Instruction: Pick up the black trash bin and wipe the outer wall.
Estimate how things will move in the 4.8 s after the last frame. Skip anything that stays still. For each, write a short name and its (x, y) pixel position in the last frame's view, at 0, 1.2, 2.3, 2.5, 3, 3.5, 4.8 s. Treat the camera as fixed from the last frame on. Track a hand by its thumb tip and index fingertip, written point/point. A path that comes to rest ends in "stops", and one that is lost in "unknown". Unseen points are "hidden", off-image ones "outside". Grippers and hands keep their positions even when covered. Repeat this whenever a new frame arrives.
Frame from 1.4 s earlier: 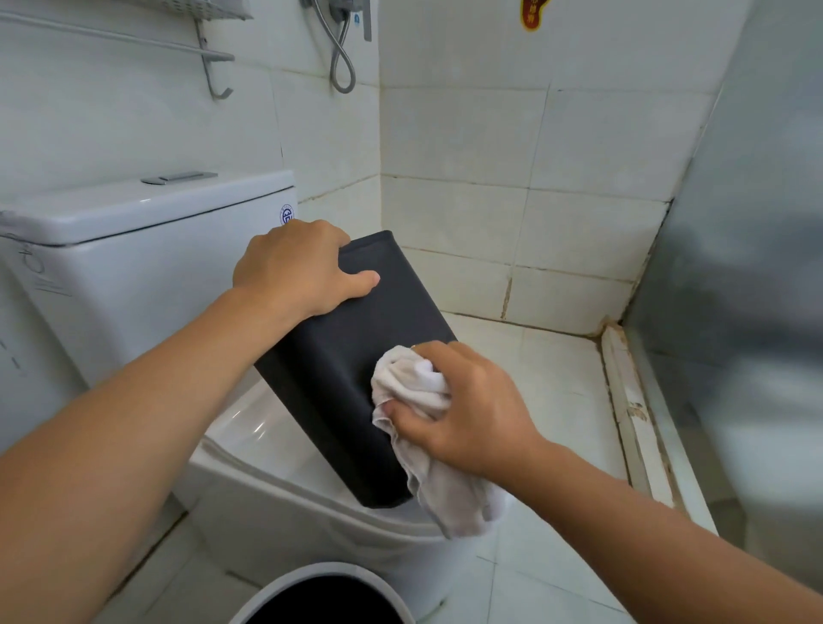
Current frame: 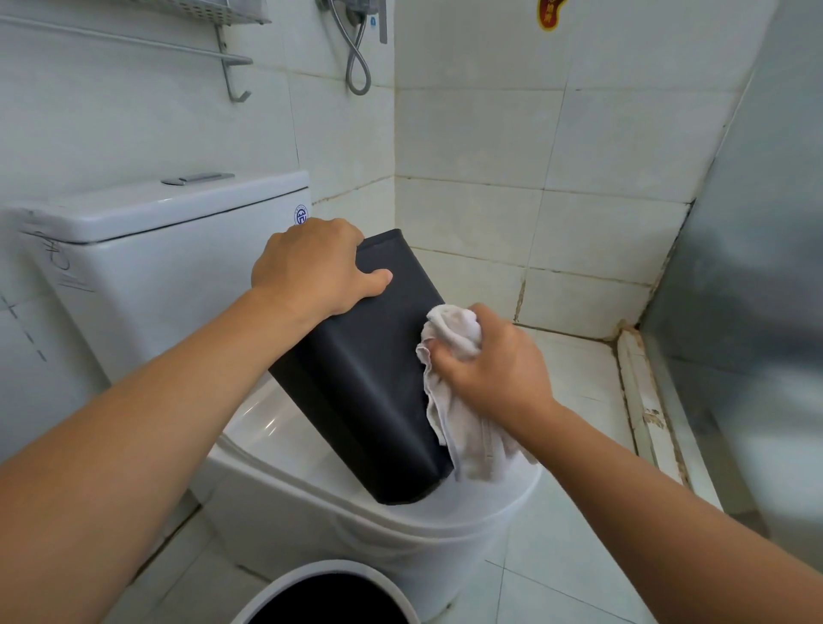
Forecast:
black rectangular trash bin: (370, 371) (372, 369) (387, 367) (382, 364) (376, 363) (375, 363) (389, 365)
white cloth: (463, 392) (475, 400) (477, 406) (454, 452) (463, 435) (462, 435) (459, 422)
left hand: (388, 270)/(347, 269) (394, 270)/(355, 268) (409, 262)/(369, 265) (402, 264)/(362, 267) (396, 266)/(358, 268) (396, 267)/(362, 267) (416, 265)/(376, 261)
right hand: (427, 343)/(460, 342) (449, 346)/(484, 354) (450, 360)/(488, 359) (425, 439)/(448, 407) (433, 414)/(458, 386) (427, 419)/(455, 382) (422, 381)/(464, 367)

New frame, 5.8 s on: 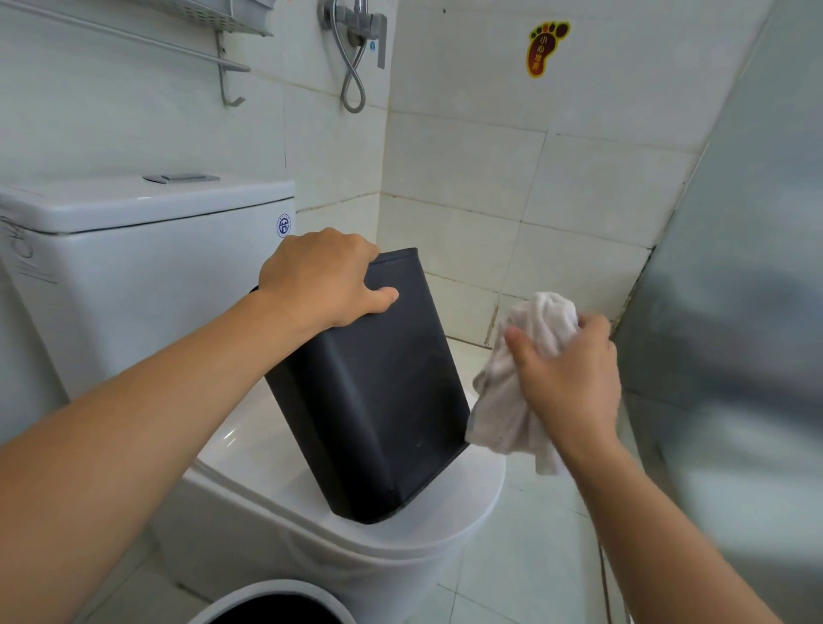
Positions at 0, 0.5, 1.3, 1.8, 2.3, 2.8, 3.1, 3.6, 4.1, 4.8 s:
white cloth: (521, 380) (443, 369) (438, 384) (456, 386) (461, 413) (437, 470) (457, 450) (453, 485) (442, 467) (493, 441)
right hand: (512, 327)/(566, 322) (409, 362)/(446, 331) (467, 342)/(458, 327) (439, 348)/(465, 310) (439, 382)/(453, 339) (418, 472)/(415, 414) (441, 433)/(446, 388) (437, 476)/(433, 429) (435, 480)/(434, 437) (476, 416)/(485, 395)

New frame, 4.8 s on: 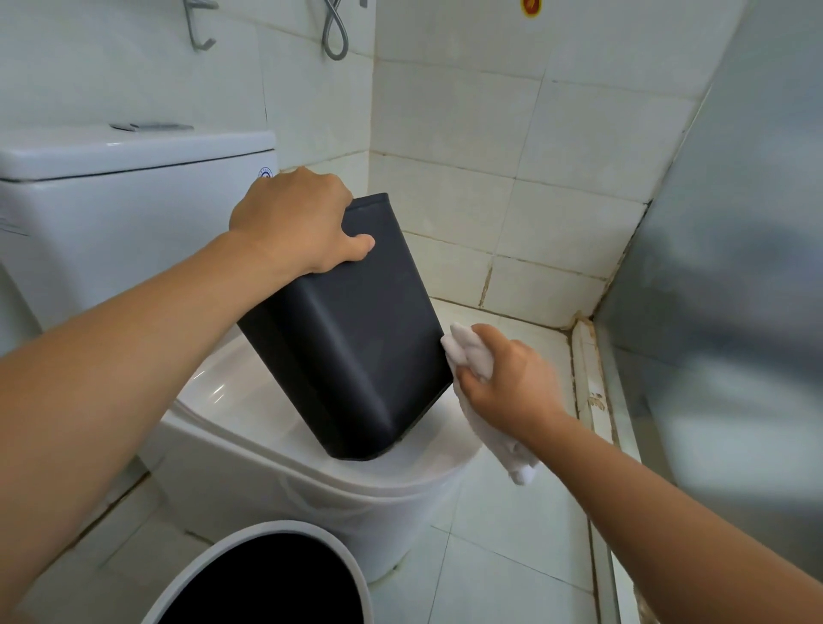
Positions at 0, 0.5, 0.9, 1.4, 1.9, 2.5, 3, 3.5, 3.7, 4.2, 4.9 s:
black rectangular trash bin: (347, 327) (355, 330) (346, 326) (348, 326) (355, 328) (369, 334) (361, 331) (354, 332) (342, 333) (356, 343) (359, 337)
white cloth: (478, 386) (442, 327) (387, 423) (400, 406) (396, 418) (438, 306) (407, 315) (396, 305) (351, 331) (365, 316) (415, 310)
left hand: (368, 232)/(327, 231) (379, 234)/(335, 229) (364, 232)/(325, 233) (369, 235)/(338, 232) (379, 235)/(351, 229) (401, 146)/(362, 230) (386, 111)/(373, 213) (368, 92)/(387, 222) (352, 92)/(372, 234) (370, 100)/(405, 228) (368, 110)/(402, 220)
right hand: (462, 363)/(471, 343) (427, 314)/(433, 274) (397, 444)/(380, 397) (397, 417)/(382, 363) (392, 432)/(378, 378) (422, 257)/(438, 218) (381, 276)/(387, 228) (370, 264)/(375, 225) (325, 304)/(323, 255) (352, 282)/(342, 230) (392, 260)/(398, 218)

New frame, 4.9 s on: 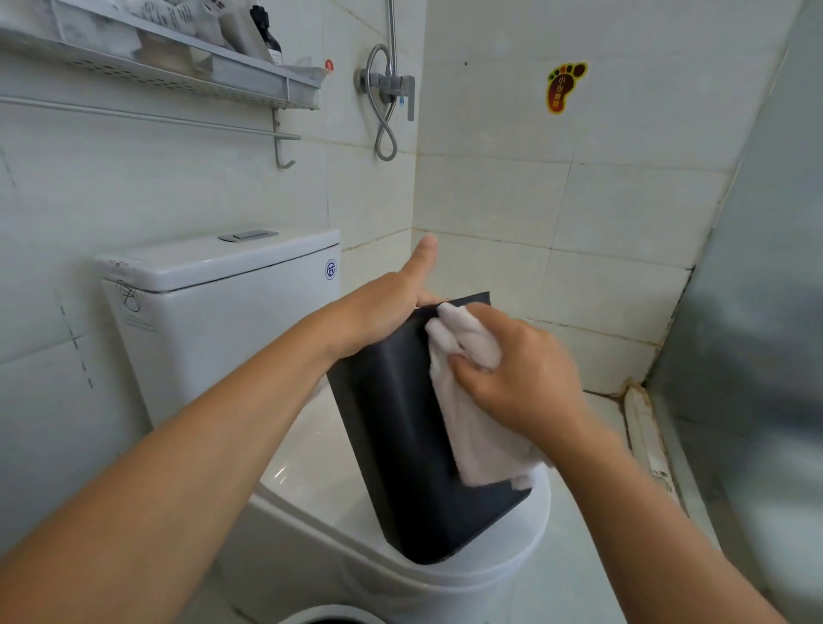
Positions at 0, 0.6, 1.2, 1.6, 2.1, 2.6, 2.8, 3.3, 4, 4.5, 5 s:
black rectangular trash bin: (426, 425) (429, 440) (493, 525) outside outside outside outside outside (525, 487) (502, 472) (465, 448)
white cloth: (476, 399) (521, 393) (640, 558) outside outside outside outside outside (703, 507) (611, 458) (514, 455)
left hand: (435, 237)/(460, 317) (447, 302)/(395, 322) (517, 342)/(515, 373) (706, 488)/(705, 493) outside outside outside outside (409, 366)/(438, 374) (471, 360)/(478, 379) (486, 331)/(449, 375)
right hand: (454, 353)/(458, 315) (512, 346)/(520, 322) (614, 460)/(639, 408) outside outside outside outside outside (674, 405)/(703, 371) (593, 381)/(626, 337) (496, 427)/(512, 355)

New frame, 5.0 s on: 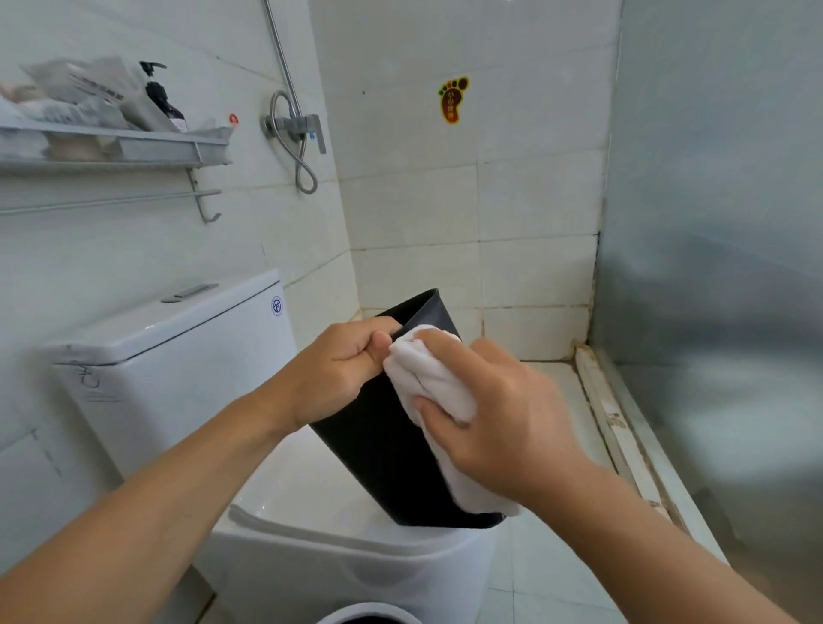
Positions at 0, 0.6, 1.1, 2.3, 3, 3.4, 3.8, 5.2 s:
black rectangular trash bin: (405, 418) (388, 415) (401, 412) (413, 423) (408, 422) (407, 419) (411, 426) (401, 419)
white cloth: (440, 412) (454, 400) (470, 405) (465, 408) (456, 432) (457, 396) (473, 380) (458, 377)
left hand: (399, 325)/(383, 367) (376, 360)/(391, 361) (412, 353)/(406, 364) (381, 354)/(421, 339) (383, 344)/(411, 305) (377, 342)/(412, 303) (385, 350)/(420, 308) (373, 343)/(401, 305)
right hand: (422, 395)/(423, 339) (416, 362)/(436, 309) (436, 365)/(450, 317) (439, 373)/(436, 332) (428, 402)/(425, 360) (431, 370)/(429, 332) (445, 344)/(446, 312) (444, 351)/(445, 334)

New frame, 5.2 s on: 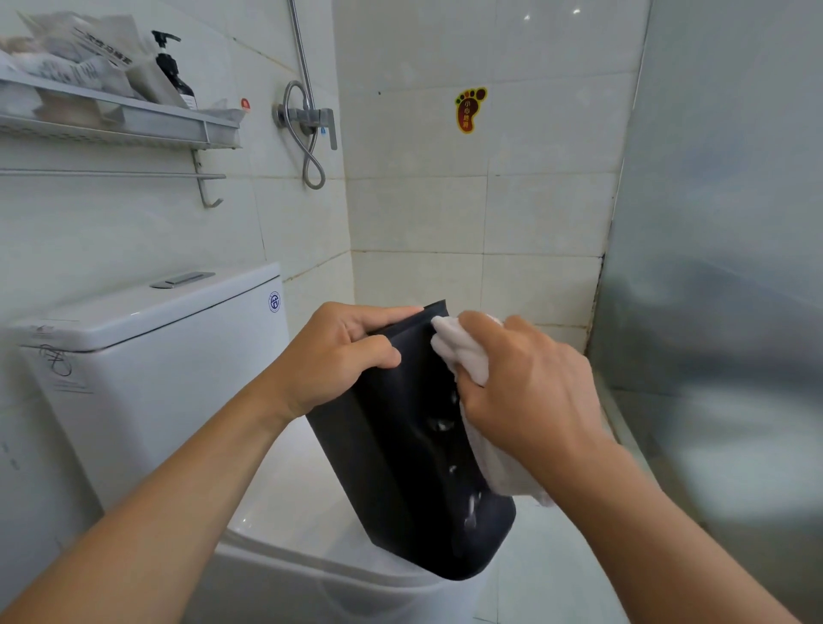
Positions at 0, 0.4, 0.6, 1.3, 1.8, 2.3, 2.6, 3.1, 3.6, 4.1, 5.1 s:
black rectangular trash bin: (413, 441) (411, 444) (405, 441) (415, 440) (399, 439) (403, 445) (396, 452) (405, 462) stops
white cloth: (478, 399) (481, 405) (454, 439) (473, 417) (492, 446) (488, 417) (467, 425) (479, 410) (483, 403) (481, 399) (489, 420)
left hand: (388, 354)/(421, 313) (390, 358)/(421, 317) (379, 349)/(409, 311) (393, 352)/(420, 311) (368, 351)/(404, 312) (382, 360)/(398, 322) (366, 364)/(388, 323) (380, 372)/(405, 328) (386, 375)/(416, 328) stops
right hand: (464, 368)/(467, 350) (469, 367)/(474, 353) (451, 437)/(454, 409) (452, 383)/(453, 357) (458, 382)/(461, 351) (461, 369)/(489, 319) (446, 367)/(443, 334) (444, 352)/(456, 322) (452, 361)/(449, 318) (452, 359)/(453, 326) (471, 400)/(463, 369)

